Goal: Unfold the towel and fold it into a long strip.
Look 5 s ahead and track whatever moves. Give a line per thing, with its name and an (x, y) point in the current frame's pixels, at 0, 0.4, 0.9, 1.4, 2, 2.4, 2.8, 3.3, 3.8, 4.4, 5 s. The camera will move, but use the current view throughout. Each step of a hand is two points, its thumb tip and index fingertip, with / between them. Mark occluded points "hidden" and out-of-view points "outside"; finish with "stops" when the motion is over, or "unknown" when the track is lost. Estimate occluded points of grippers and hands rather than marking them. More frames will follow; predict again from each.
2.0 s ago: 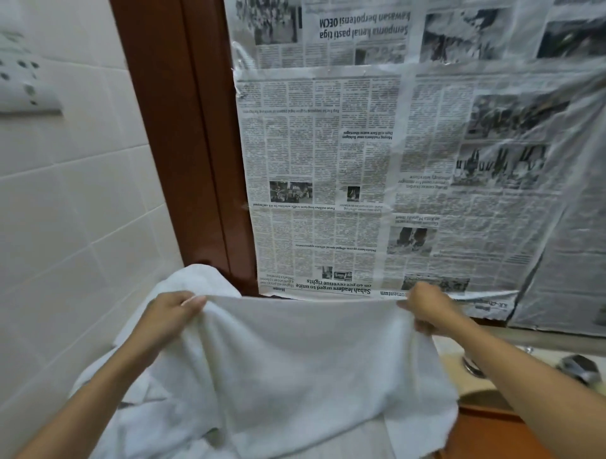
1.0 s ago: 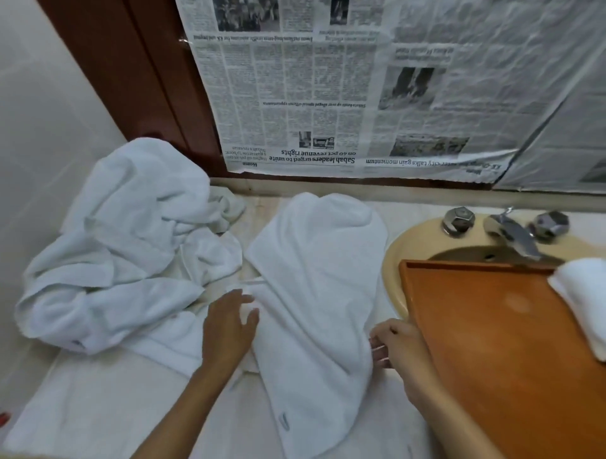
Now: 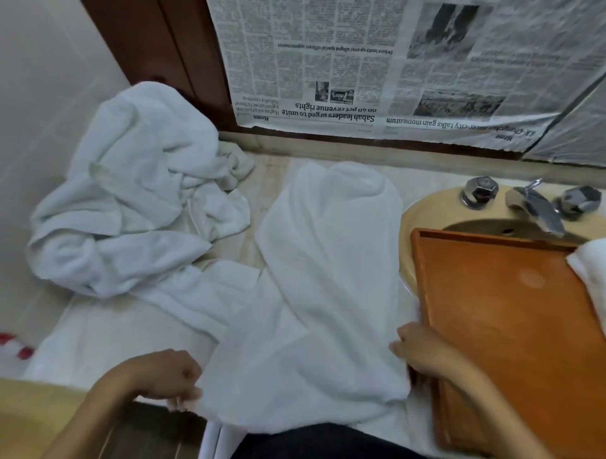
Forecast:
white hand towel: (322, 303) (323, 304) (322, 305) (322, 313) (318, 321) (318, 311) (327, 293) (335, 293) (328, 296) (321, 277) (321, 238)
left hand: (204, 398)/(186, 402) (271, 289)/(256, 273) (235, 305)/(230, 304) (271, 268)/(252, 252) (260, 322)/(248, 307) (272, 255)/(261, 238) (276, 275)/(272, 262) (277, 266)/(274, 259) (277, 270)/(273, 260) (297, 240)/(289, 221) (304, 182)/(294, 167)
right hand: (385, 343)/(401, 352) (372, 304)/(390, 308) (381, 293)/(384, 310) (375, 288)/(382, 280) (371, 311)/(379, 313) (362, 250)/(375, 241) (352, 258)/(344, 243) (380, 258)/(363, 245) (396, 239)/(397, 232) (335, 228)/(363, 210) (350, 180)/(363, 166)

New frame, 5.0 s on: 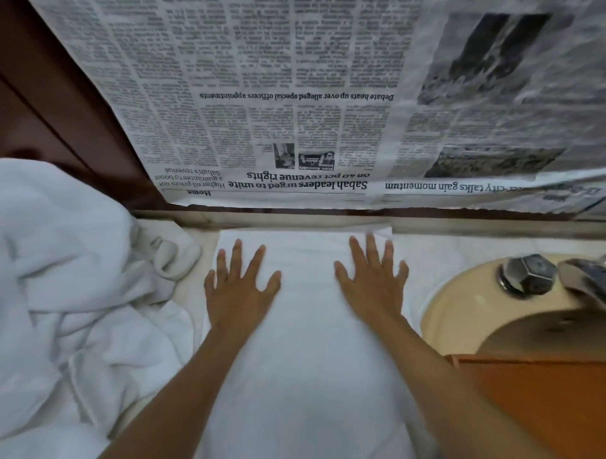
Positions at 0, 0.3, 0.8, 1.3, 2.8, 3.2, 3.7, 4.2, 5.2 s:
white hand towel: (308, 360) (309, 382) (309, 441) (307, 447) (300, 433) (306, 449) (312, 425) (320, 429) outside
left hand: (275, 273)/(260, 247) (278, 351)/(261, 315) (271, 408)/(250, 363) (261, 411)/(239, 364) (259, 319)/(242, 288) outside/(247, 441) (277, 382)/(258, 339) (279, 441)/(266, 388) outside
right hand: (340, 264)/(356, 238) (339, 329)/(350, 301) (326, 365)/(340, 329) (353, 408)/(381, 369) (340, 339)/(365, 304) outside/(371, 433) (353, 387)/(363, 341) outside/(363, 413) outside/(394, 446)

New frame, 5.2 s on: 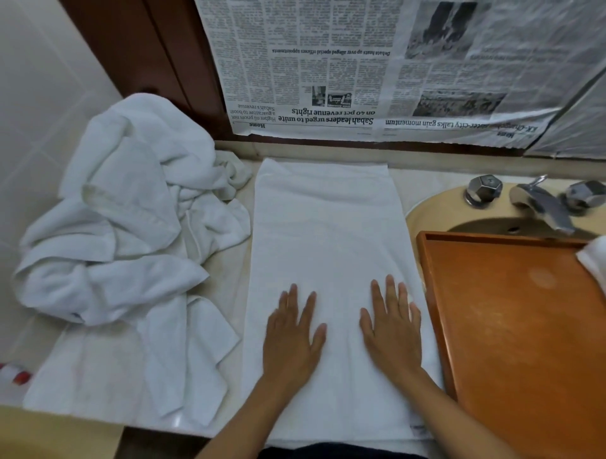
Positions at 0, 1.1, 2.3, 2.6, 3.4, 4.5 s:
white hand towel: (336, 293) (319, 256) (323, 264) (326, 264) (346, 247) (351, 252)
left hand: (322, 324)/(309, 290) (280, 286)/(268, 259) (243, 327)/(230, 330) (250, 313)/(227, 298) (353, 283)/(358, 274) (349, 305)/(365, 301)
right hand: (367, 310)/(379, 284) (360, 283)/(376, 260) (393, 351)/(398, 357) (396, 338)/(402, 337) (363, 282)/(361, 277) (357, 308)/(369, 301)

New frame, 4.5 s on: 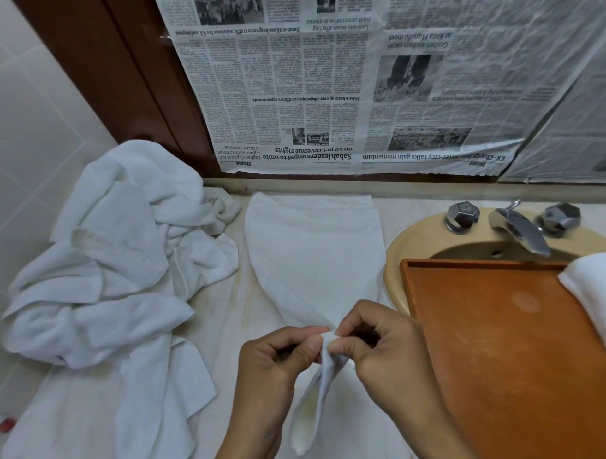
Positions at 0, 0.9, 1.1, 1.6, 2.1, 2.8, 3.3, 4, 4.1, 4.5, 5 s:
white hand towel: (320, 289) (312, 292) (312, 294) (306, 288) (306, 305) (306, 312) (314, 303) (322, 323) (313, 330) (269, 346) (290, 385)
left hand: (319, 341)/(333, 337) (319, 347)/(322, 343) (331, 362)/(323, 354) (298, 356)/(312, 329) (298, 352)/(302, 335) (251, 314)/(242, 312) (218, 234)/(216, 235) (216, 206)/(216, 212) (217, 199)/(221, 206) (227, 179)/(226, 192) (266, 188)/(266, 199)
right hand: (328, 344)/(338, 338) (312, 352)/(329, 353) (314, 357)/(326, 359) (294, 366)/(303, 368) (303, 363)/(318, 373) (325, 348)/(338, 358) (363, 323)/(380, 333) (408, 369)/(419, 386) (398, 382)/(410, 405) outside outside

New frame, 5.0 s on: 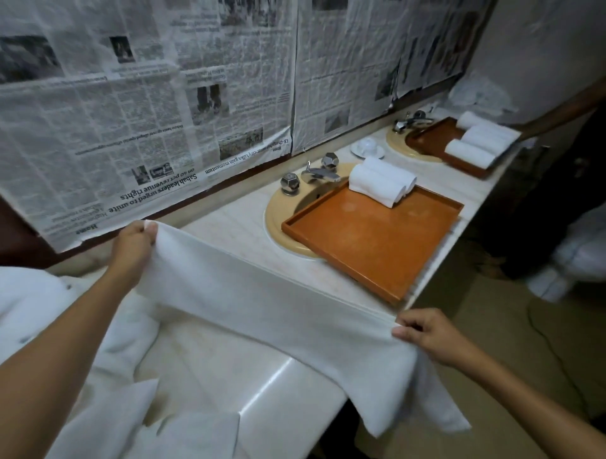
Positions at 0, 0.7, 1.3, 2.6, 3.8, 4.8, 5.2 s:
white hand towel: (294, 322) (285, 324) (266, 314) (262, 311) (264, 312) (269, 318) (275, 315)
left hand: (151, 222)/(157, 233) (163, 230)/(161, 238) (199, 240)/(190, 238) (235, 270)/(222, 256) (263, 289)/(250, 274) (315, 306)/(316, 300) (308, 301)/(308, 295)
right hand: (385, 332)/(409, 343) (371, 317)/(387, 323) (348, 312)/(359, 324) (339, 333)/(360, 337) (349, 323)/(363, 327) (360, 337)/(372, 337) (361, 332)/(370, 329)

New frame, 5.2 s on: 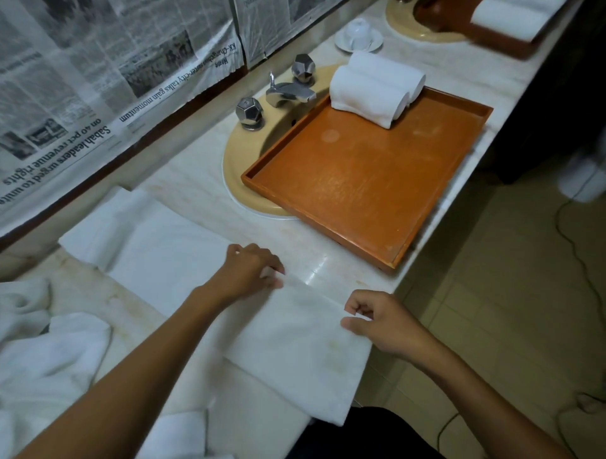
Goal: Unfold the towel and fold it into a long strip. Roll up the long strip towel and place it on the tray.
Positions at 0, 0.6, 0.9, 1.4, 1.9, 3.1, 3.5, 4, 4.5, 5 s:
white hand towel: (237, 308) (238, 290) (230, 299) (215, 315) (204, 315) (191, 293) (189, 297) (194, 296) (196, 303) (193, 303)
left hand: (281, 278)/(281, 268) (250, 282)/(233, 266) (241, 299)/(223, 276) (206, 304)/(190, 278) (254, 371)/(226, 347) (260, 386)/(229, 368) (256, 403)/(252, 361) (252, 400)/(254, 391) (245, 417)/(244, 409) (222, 399)/(228, 410)
right hand: (343, 319)/(353, 318) (315, 309)/(315, 295) (268, 318)/(267, 288) (298, 337)/(304, 294) (274, 350)/(264, 311) (288, 340)/(273, 325) (288, 367)/(273, 346) (303, 346)/(291, 343) (313, 333)/(295, 339) (302, 317)/(296, 327)

